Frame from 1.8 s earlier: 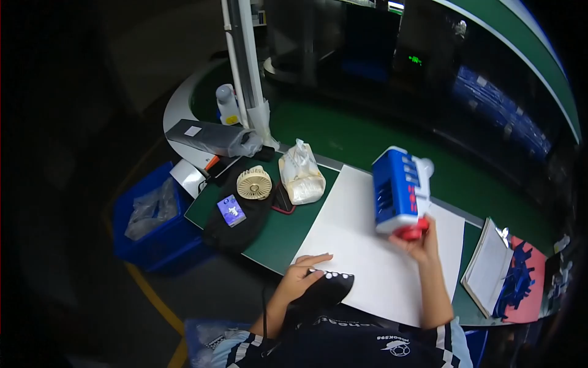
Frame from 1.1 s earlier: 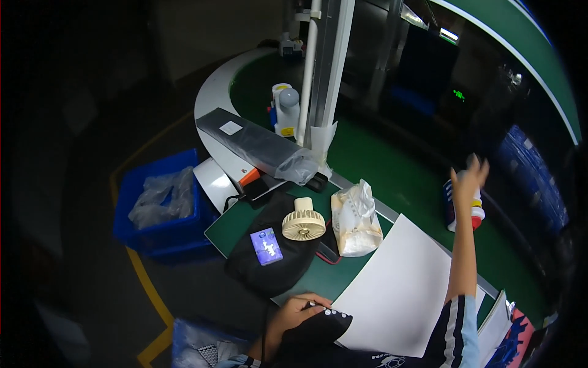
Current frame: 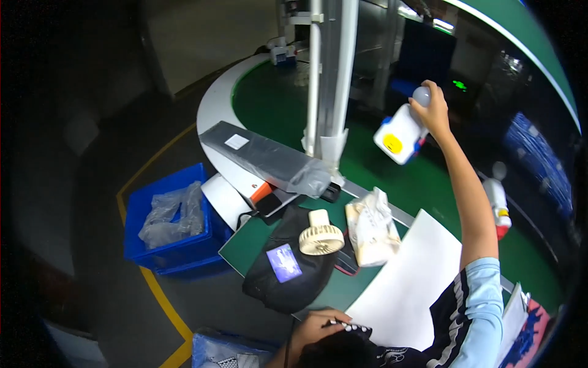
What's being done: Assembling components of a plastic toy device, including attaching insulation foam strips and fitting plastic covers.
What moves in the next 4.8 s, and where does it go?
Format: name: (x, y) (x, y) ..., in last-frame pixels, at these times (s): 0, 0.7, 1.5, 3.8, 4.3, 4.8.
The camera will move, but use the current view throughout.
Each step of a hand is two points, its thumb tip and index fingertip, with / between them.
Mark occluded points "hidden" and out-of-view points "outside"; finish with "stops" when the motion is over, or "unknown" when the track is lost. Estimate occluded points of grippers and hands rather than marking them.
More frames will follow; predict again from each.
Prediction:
blue and white toy device: (402, 132) (451, 326) (450, 314) (448, 313) (444, 311) (440, 307)
black foam pad sheet: (343, 342) outside (439, 361) hidden (429, 366) (430, 367)
left hand: (341, 326)/(346, 322) outside (441, 359)/(426, 353) unknown
right hand: (413, 100)/(424, 82) (455, 257)/(448, 251) (479, 293)/(475, 283) (451, 351)/(453, 349) (449, 351)/(458, 345) outside/(448, 358)

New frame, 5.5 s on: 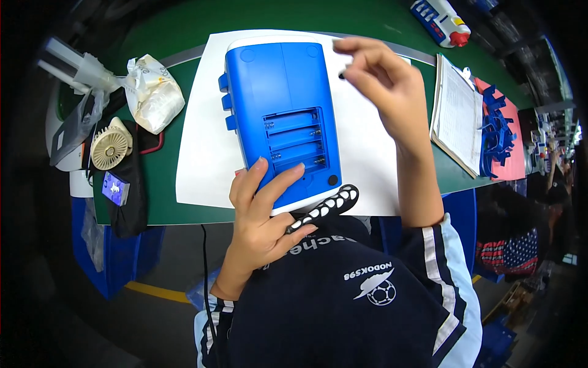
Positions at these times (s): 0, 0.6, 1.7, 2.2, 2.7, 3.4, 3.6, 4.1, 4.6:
blue and white toy device: (282, 120) (279, 121) (273, 123) (274, 122) (281, 123) (275, 126) (274, 125) (277, 120) (272, 111)
black foam pad sheet: (324, 212) (323, 212) (319, 213) (307, 220) (322, 212) (322, 211) (322, 211) (314, 215) (288, 222)
round black foam pad: (342, 75) (310, 49) (302, 51) (303, 50) hidden hidden hidden (306, 50) (301, 51)
round black foam pad: hidden hidden hidden hidden (264, 59) (239, 57) (238, 57) (241, 56) (236, 56)
left hand: (313, 230)/(285, 229) (311, 232)/(283, 230) (309, 233)/(278, 231) (309, 232)/(277, 230) (312, 231)/(282, 230) (313, 232)/(283, 231) (312, 233)/(282, 231) (313, 230)/(283, 227) (308, 221)/(284, 210)
right hand: (348, 78)/(348, 74) (315, 43)/(312, 43) (332, 207)/(335, 182) (327, 220)/(327, 208) (282, 65)/(287, 56) (244, 47)/(252, 48) (244, 50)/(252, 46) (315, 216)/(313, 202) (311, 224)/(318, 212)

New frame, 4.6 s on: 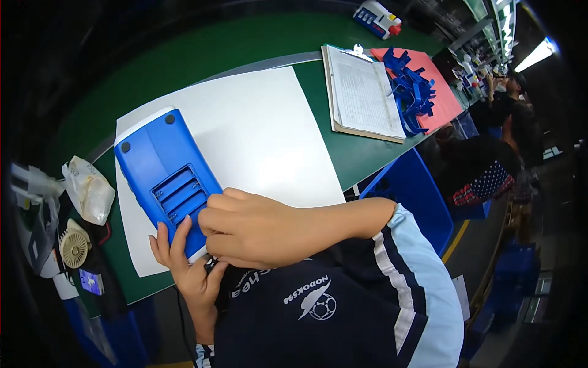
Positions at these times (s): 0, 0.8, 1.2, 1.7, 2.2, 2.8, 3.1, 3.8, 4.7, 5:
blue and white toy device: (167, 179) (170, 175) (172, 180) (174, 179) (177, 178) (166, 191) (131, 216) (142, 186) (245, 3) (245, 3)
black foam pad sheet: (211, 265) (210, 266) (236, 251) (243, 247) (244, 248) (240, 242) (214, 268) (200, 280) (203, 285) (178, 305)
large white paper sheet: (239, 152) (239, 152) (239, 152) (239, 152) (239, 152) (239, 152) (239, 152) (239, 152) (231, 152) (227, 173)
round black foam pad: hidden hidden hidden hidden hidden (234, 212) (203, 241) hidden hidden hidden
round black foam pad: (170, 119) (169, 119) (186, 110) (184, 110) (186, 109) (170, 114) (130, 152) hidden hidden hidden
round black foam pad: (125, 147) (124, 146) (143, 131) (145, 129) (146, 128) (131, 141) hidden hidden hidden hidden
left hand: (231, 258)/(212, 255) (231, 258)/(210, 255) (243, 253)/(222, 255) (245, 255)/(224, 256) (244, 254)/(224, 257) (235, 260)/(215, 264) (205, 280)/(196, 273) (175, 286)/(175, 269) (184, 282)/(186, 263) (138, 305)/(153, 289)
right hand: (225, 261)/(224, 249) (225, 260)/(221, 252) (218, 240)/(216, 235) (204, 238)/(206, 236) (205, 238)/(206, 236) (224, 204)/(232, 194) (231, 199)/(234, 222) (200, 191)/(190, 202) (160, 166)/(166, 123) (179, 251)/(160, 216)

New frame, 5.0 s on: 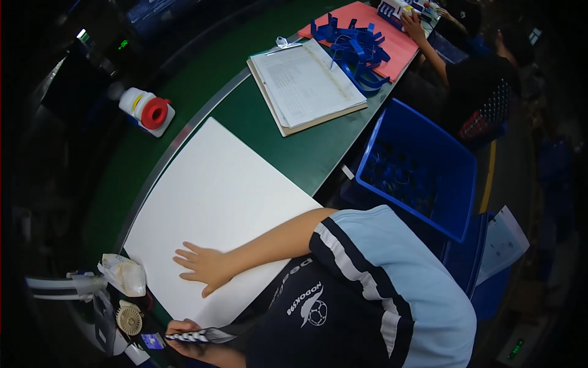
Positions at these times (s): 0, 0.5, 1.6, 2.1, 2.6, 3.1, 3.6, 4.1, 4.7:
blue and white toy device: (80, 302) (80, 302) (80, 302) (80, 302) (80, 302) (80, 302) (73, 228) (174, 210) (183, 214)
black foam pad sheet: (204, 338) hidden (151, 313) (160, 344) (186, 240) (191, 247) (197, 247) (209, 286) (226, 271)
large white paper sheet: (213, 219) (166, 268) stops
left hand: (174, 344)/(184, 330) outside (120, 309)/(124, 301) (129, 310)/(143, 306) (151, 215)/(164, 221) (170, 223)/(168, 219) (175, 232)/(163, 225) (189, 285)/(185, 284) (216, 267)/(207, 256)
right hand: (205, 295)/(181, 273) (353, 241)/(358, 231) (263, 264)/(267, 254) (362, 208)/(353, 202) (299, 241)/(302, 246) (85, 235)/(64, 236) (57, 219)/(43, 197) (114, 184)/(126, 146) (149, 197)/(153, 198)

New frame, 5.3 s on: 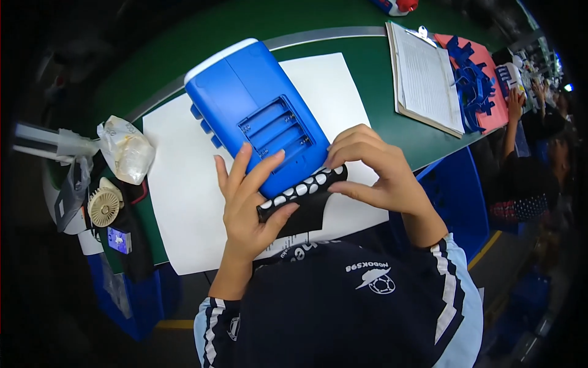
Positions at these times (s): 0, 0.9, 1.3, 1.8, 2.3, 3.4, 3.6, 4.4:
blue and white toy device: (257, 115) (260, 120) (261, 122) (258, 123) (258, 125) (259, 124) (257, 124) (242, 131)
black foam pad sheet: (300, 204) (308, 204) stops
round black foam pad: hidden hidden (335, 154) (328, 158) (329, 159) stops
right hand: (333, 191)/(335, 167) (338, 191)/(348, 180) (337, 159)/(337, 153) (332, 157)/(331, 152) (330, 160)/(335, 136) (342, 184)/(351, 176) (339, 172)/(347, 160) (256, 52)/(257, 49)

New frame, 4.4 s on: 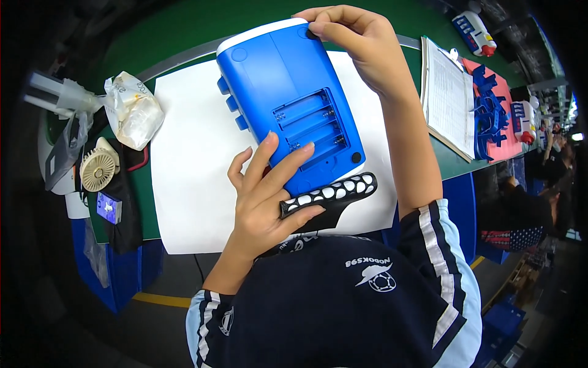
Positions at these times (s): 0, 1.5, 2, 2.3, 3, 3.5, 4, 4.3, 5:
round black foam pad: hidden hidden hidden hidden (256, 51) (234, 55) (253, 47) stops
left hand: (324, 210)/(291, 205) (324, 208)/(295, 201) (323, 203)/(296, 200) (322, 201)/(302, 198) (326, 207)/(305, 198) (326, 208)/(299, 200) (326, 204)/(307, 194) (325, 204)/(302, 198) (324, 204)/(301, 201)
right hand: (314, 29)/(312, 27) (344, 171)/(347, 124) (350, 191)/(359, 182) (355, 188)/(368, 179) (266, 45)/(272, 38) (247, 56)/(246, 40) (263, 36)/(265, 11) (335, 198)/(341, 180) (341, 198)/(346, 185)

